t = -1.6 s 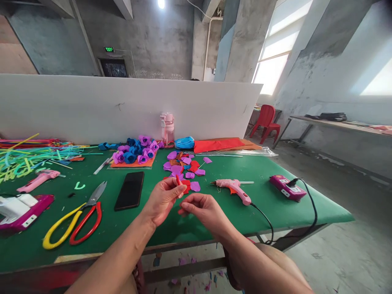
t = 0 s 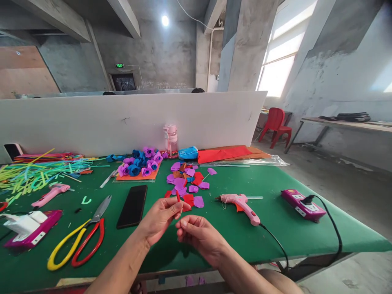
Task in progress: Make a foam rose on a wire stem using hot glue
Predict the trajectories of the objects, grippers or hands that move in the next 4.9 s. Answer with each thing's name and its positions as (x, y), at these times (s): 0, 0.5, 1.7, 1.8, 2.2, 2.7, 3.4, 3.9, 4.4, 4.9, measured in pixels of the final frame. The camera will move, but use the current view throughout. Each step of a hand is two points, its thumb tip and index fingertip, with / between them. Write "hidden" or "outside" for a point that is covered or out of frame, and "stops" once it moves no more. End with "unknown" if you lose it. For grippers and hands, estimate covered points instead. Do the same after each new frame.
wire stem with rolled red foam bud: (179, 199) (181, 199) (186, 193) (184, 194) (163, 175) (159, 175) (154, 175) hidden hidden hidden
red foam petal: (189, 203) (189, 203) (189, 203) (189, 203) (189, 203) (189, 203) (189, 203) (189, 203) (189, 203) (185, 217)
left hand: (184, 203)/(187, 209) (180, 209)/(190, 204) (188, 213)/(191, 213) (189, 211)/(189, 214) (164, 189)/(164, 192) (169, 194)/(170, 198) (154, 187)/(155, 188) (164, 193)/(166, 195) (183, 205)/(183, 203) (181, 213)/(182, 213)
right hand: (182, 221)/(179, 227) (184, 219)/(179, 225) (189, 216)/(185, 222) (187, 217)/(183, 223) (182, 224)/(183, 233) (184, 222)/(185, 227) (196, 199)/(196, 203) (192, 202)/(191, 204) (193, 203)/(189, 206) (199, 205)/(193, 207)

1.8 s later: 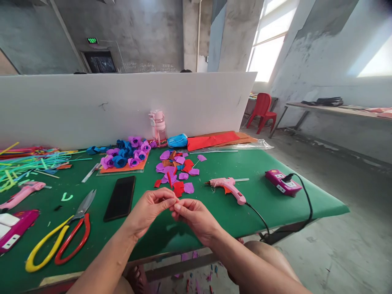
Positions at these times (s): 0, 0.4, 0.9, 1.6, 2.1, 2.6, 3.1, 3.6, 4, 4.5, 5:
wire stem with rolled red foam bud: (171, 183) (147, 165) (143, 165) (137, 165) hidden hidden hidden hidden (164, 223) hidden hidden
red foam petal: (179, 190) (179, 190) (179, 190) (179, 190) (179, 190) (179, 190) (175, 204) (176, 203) (178, 203) (181, 207) (184, 211)
left hand: (176, 199)/(177, 202) (150, 179)/(150, 182) (155, 184)/(157, 187) (138, 178)/(140, 179) (150, 183)/(152, 185) (173, 193)/(173, 191) (171, 201)/(172, 201) (173, 196)/(173, 199) (176, 201)/(176, 201) (166, 192)/(165, 194) (184, 206)/(184, 205)
right hand: (175, 205)/(172, 211) (171, 212)/(172, 220) (173, 209)/(174, 214) (185, 187)/(185, 190) (181, 189)/(180, 192) (182, 191)/(179, 194) (188, 192)/(182, 194) (177, 201)/(177, 207) (178, 205)/(177, 208) (177, 256)/(172, 258) (181, 208)/(185, 209)

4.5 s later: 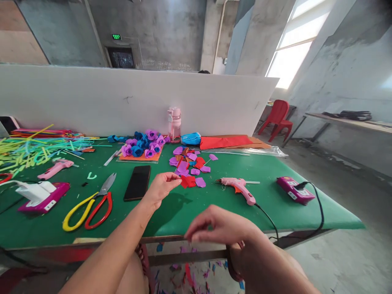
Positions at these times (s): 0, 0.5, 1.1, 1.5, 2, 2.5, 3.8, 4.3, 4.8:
pink hot glue gun: (238, 186) (238, 186) (238, 186) (238, 180) (229, 188) (213, 195) (203, 200) stops
red foam petal: (195, 196) (198, 200) (197, 199) (195, 201) (188, 205) (186, 204) stops
left hand: (183, 180)/(181, 183) (199, 195)/(198, 195) (195, 193)/(193, 195) (194, 195)/(192, 196) (190, 200)/(188, 201) (185, 199)/(186, 200) stops
right hand: (194, 233)/(188, 236) (196, 196)/(199, 198) (244, 185)/(248, 187) (243, 186)/(244, 185) (229, 190)/(230, 197) (216, 202)/(212, 206) (207, 208)/(202, 211) (206, 207)/(200, 208) (207, 206)/(205, 210)

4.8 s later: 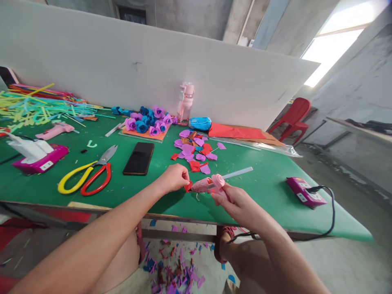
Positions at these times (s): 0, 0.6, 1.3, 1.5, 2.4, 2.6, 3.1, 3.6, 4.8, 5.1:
pink hot glue gun: (211, 185) (213, 184) (216, 184) (216, 183) (217, 184) (217, 184) (233, 179) (252, 174) (262, 179) (262, 179)
red foam petal: (188, 187) (189, 187) (189, 187) (189, 187) (190, 187) (190, 187) (189, 186) (195, 179) (224, 162) (224, 163)
left hand: (186, 183)/(188, 185) (186, 183)/(187, 184) (186, 183)/(187, 184) (187, 183)/(188, 184) (187, 183)/(188, 184) (187, 183)/(188, 184) (190, 181)/(188, 182) (198, 174)/(192, 174) (210, 174)/(208, 185) (213, 179)/(210, 190)
right hand: (213, 192)/(208, 196) (215, 192)/(211, 196) (218, 191)/(213, 198) (218, 190)/(213, 198) (219, 191)/(212, 196) (219, 190)/(213, 196) (234, 182)/(233, 194) (252, 175)/(254, 187) (228, 158)/(217, 162) (228, 160)/(217, 165)

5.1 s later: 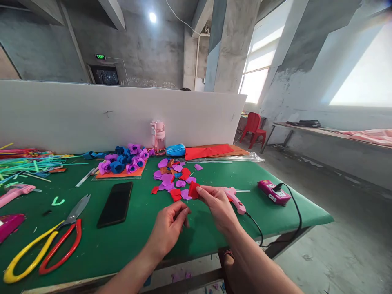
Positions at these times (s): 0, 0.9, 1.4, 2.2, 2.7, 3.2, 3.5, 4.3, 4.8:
wire stem with rolled red foam bud: hidden hidden hidden hidden (186, 201) (184, 200) (181, 205) (178, 204) (177, 205)
red foam petal: (194, 190) (192, 192) (193, 192) (192, 193) (187, 191) (184, 194) (180, 197) (177, 197) (176, 197)
left hand: (190, 208)/(190, 220) (190, 210)/(190, 220) (190, 211)/(189, 221) (191, 209)/(189, 218) (193, 208)/(191, 215) (177, 197)/(178, 200) (180, 202)/(180, 204) (179, 200)/(176, 203) (179, 201)/(177, 204)
right hand: (196, 186)/(190, 193) (195, 188)/(189, 195) (197, 188)/(189, 195) (196, 188)/(190, 199) (185, 200)/(183, 189) (183, 201)/(185, 194) (178, 207)/(181, 202) (176, 211)/(178, 213) (176, 211)/(177, 214)

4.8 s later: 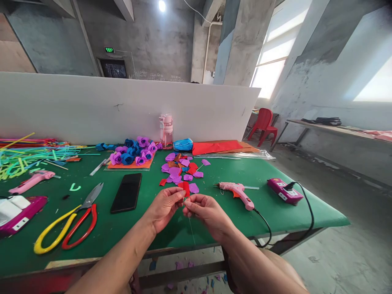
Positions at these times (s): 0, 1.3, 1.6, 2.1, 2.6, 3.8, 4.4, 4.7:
wire stem with rolled red foam bud: (186, 196) (186, 192) (184, 192) (184, 193) (189, 194) (196, 187) (198, 186) (199, 188)
red foam petal: (185, 189) (185, 187) (183, 186) (183, 189) (190, 192) (197, 182) (199, 182) (200, 184)
left hand: (188, 193)/(186, 196) (185, 190)/(184, 192) (188, 193)/(187, 195) (190, 197)/(181, 201) (200, 202)/(189, 200) (200, 200)/(194, 204) stops
right hand: (186, 201)/(186, 205) (187, 199)/(187, 203) (185, 202)/(185, 206) (192, 193)/(189, 199) (188, 196)/(190, 197) (198, 186)/(190, 193) (195, 189)/(193, 193) (195, 190)/(196, 196)

